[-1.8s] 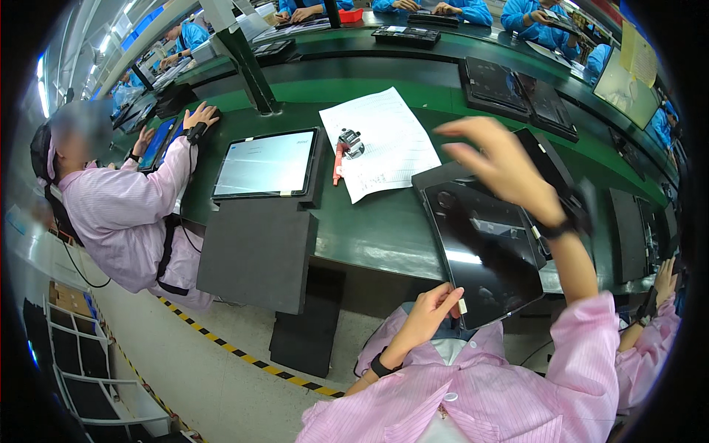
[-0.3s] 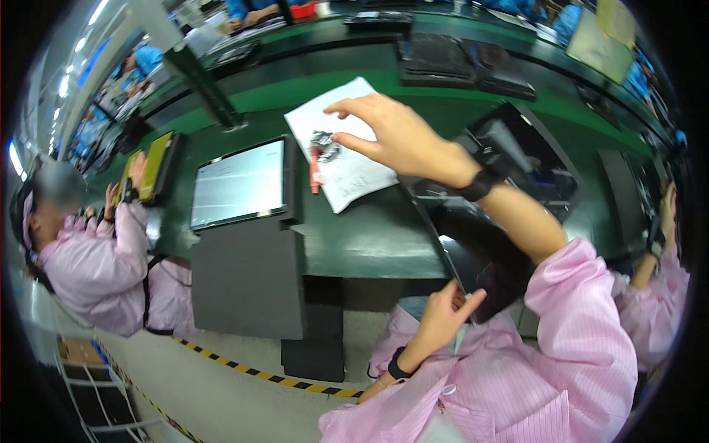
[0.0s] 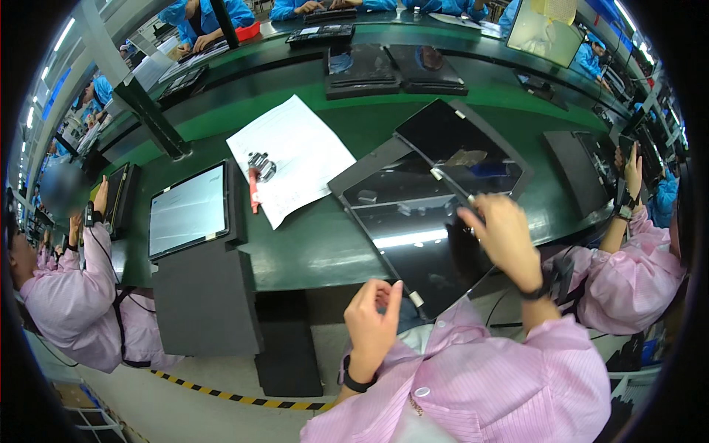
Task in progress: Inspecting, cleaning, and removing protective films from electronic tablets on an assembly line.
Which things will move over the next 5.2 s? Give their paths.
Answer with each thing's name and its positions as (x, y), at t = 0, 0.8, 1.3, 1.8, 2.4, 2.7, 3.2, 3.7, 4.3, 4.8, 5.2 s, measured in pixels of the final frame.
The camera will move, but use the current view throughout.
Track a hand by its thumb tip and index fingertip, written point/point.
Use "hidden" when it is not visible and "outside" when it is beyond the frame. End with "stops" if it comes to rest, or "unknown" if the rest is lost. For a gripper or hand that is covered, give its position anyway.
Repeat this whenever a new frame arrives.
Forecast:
grey tablet with protective film: (419, 230) (410, 239) (408, 307) (438, 320) (433, 244) (442, 241) (444, 241) (451, 241) (453, 246) (457, 266) (445, 311)
left hand: (400, 285)/(393, 293) (354, 299)/(337, 272) (403, 301)/(380, 273) (397, 347)/(390, 324) (420, 371)/(360, 283) (415, 367)/(385, 288) (448, 355)/(399, 296) (437, 360)/(390, 309) (405, 351)/(388, 289) (389, 353)/(410, 311) (332, 272)/(361, 274)
right hand: (461, 216)/(475, 208) (457, 290)/(451, 261) (451, 336)/(444, 309) (501, 296)/(493, 272) (469, 203)/(456, 197) (472, 200)/(456, 197) (467, 202)/(450, 202) (472, 202)/(454, 200) (484, 201)/(466, 188) (499, 222)/(486, 194) (508, 262)/(491, 231)

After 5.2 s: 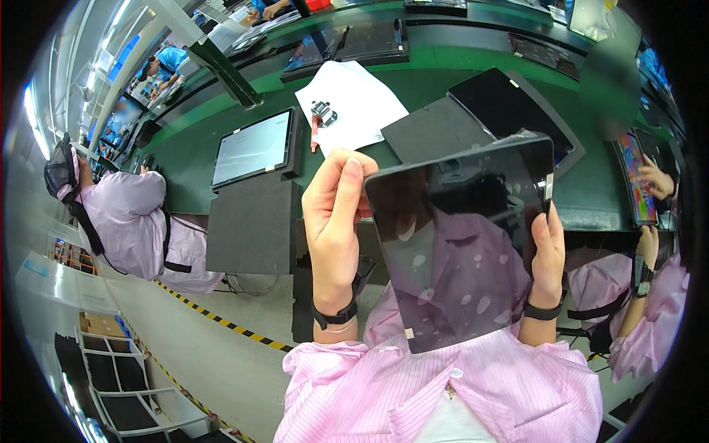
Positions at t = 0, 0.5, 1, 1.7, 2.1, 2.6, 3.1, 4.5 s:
grey tablet with protective film: (456, 241) (576, 299) (592, 300) (592, 271) (560, 230) (522, 214) (476, 211) (423, 265)
left hand: (344, 160)/(373, 174) (553, 268)/(538, 281) (453, 239)/(458, 261) (450, 188)/(463, 227) (481, 287)/(487, 294) (428, 235)/(439, 262) (428, 233)/(364, 100) (255, 106)/(340, 155)
right hand: (534, 217)/(524, 187) (564, 186)/(539, 223) (583, 178)/(575, 249) (563, 146)/(567, 201) (574, 139)/(543, 171) (563, 129)/(557, 170) (502, 152)/(529, 178) (471, 134)/(464, 137)

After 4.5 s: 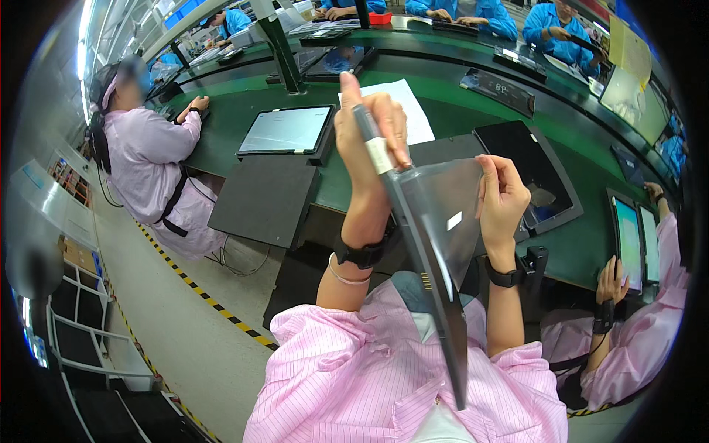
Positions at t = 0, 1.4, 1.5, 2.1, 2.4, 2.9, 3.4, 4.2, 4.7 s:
grey tablet with protective film: (421, 255) (413, 194) (421, 192) (407, 196) (401, 193) (399, 191) (370, 258) (319, 285) (319, 321)
black-screened tablet with protective film: (498, 91) (498, 91) (498, 91) (498, 91) (498, 91) (498, 91) (498, 91) (425, 51) (258, 166)
left hand: (329, 82)/(382, 140) (303, 84)/(334, 107) (310, 82)/(342, 105) (341, 130)/(349, 134) (339, 140)/(356, 142) (350, 147)/(362, 152) (328, 182)/(334, 191) (235, 239)/(247, 252) (233, 282)/(243, 286)
right hand: (484, 161)/(478, 163) (474, 279)/(489, 243) (465, 323)/(480, 269) (542, 236)/(516, 191) (510, 250)/(488, 232) (515, 246)/(485, 229) (480, 114)/(476, 111) (445, 55)/(448, 53) (292, 183)/(282, 171)

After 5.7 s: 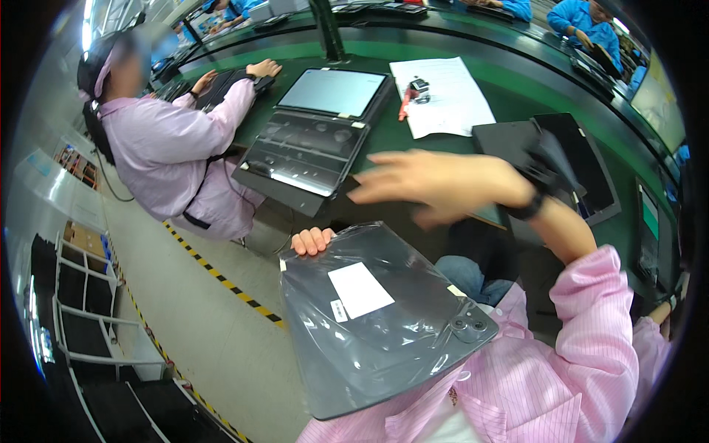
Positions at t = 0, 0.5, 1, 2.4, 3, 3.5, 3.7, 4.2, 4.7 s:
grey tablet with protective film: (377, 319) (565, 173) (568, 207) (552, 186) stops
grey tablet with protective film: (582, 164) (582, 164) (582, 164) (590, 218) (617, 191) (602, 210) (595, 210) (604, 196) (592, 213)
left hand: (302, 254)/(305, 251) (448, 203)/(485, 195) (484, 255)/(498, 230) (508, 219)/(495, 221) (576, 247)/(581, 184) (628, 183)/(623, 156) (620, 183)/(614, 151) (591, 169)/(585, 152) (552, 279)/(545, 207)
right hand: (420, 222)/(365, 193) (620, 178)/(610, 175) (621, 193)/(608, 213) (618, 228)/(621, 241) (630, 260)/(634, 263) (606, 283)/(623, 254) (604, 280)/(621, 251) (663, 210)/(682, 200) (626, 209)/(625, 214)

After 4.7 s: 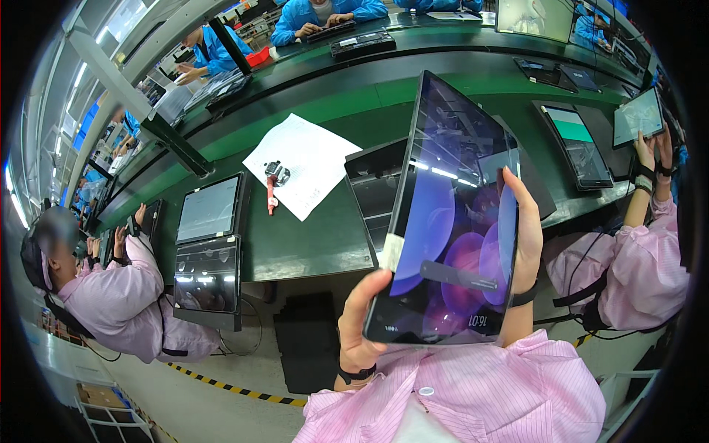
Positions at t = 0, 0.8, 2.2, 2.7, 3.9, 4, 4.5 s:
grey tablet with protective film: (454, 216) (445, 222) (456, 276) (552, 278) (583, 271) (554, 262) (479, 256)
left hand: (379, 350)/(369, 264) (429, 340)/(389, 248) (336, 223)/(358, 232) (526, 322)/(510, 336) (405, 269)/(410, 296) (392, 297)/(403, 314) (398, 240)/(450, 241)
right hand: (510, 170)/(510, 177) (496, 192)/(484, 170) (517, 254)/(518, 234) (528, 201)/(508, 230) (534, 154)/(533, 210) (544, 155)/(516, 200) (496, 161)/(485, 188)

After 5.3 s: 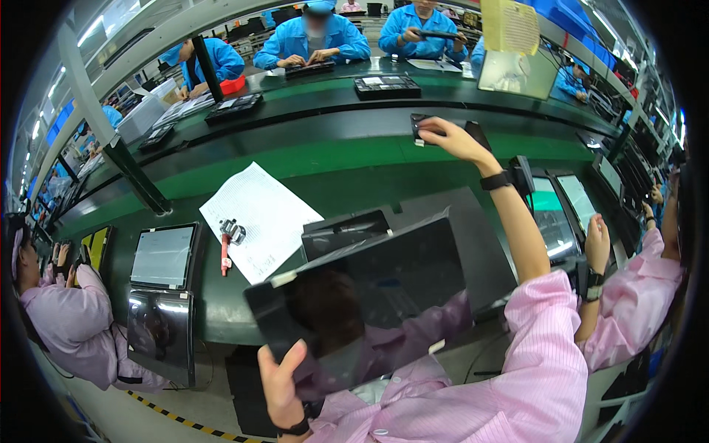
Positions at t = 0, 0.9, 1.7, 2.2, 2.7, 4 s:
grey tablet with protective film: (363, 305) (312, 347) (303, 433) (278, 371) (289, 411) (309, 414)
black-screened tablet with protective film: (449, 133) (418, 122) (160, 249) (168, 243) (168, 243) hidden
left hand: (298, 343)/(291, 330) (285, 380)/(290, 381) outside (218, 426)/(209, 408) (152, 350)/(196, 356) (159, 305)/(183, 315)
right hand: (423, 135)/(422, 125) (441, 122)/(428, 112) (150, 274)/(149, 267) (153, 346)/(175, 361) outside (313, 249)/(309, 265)

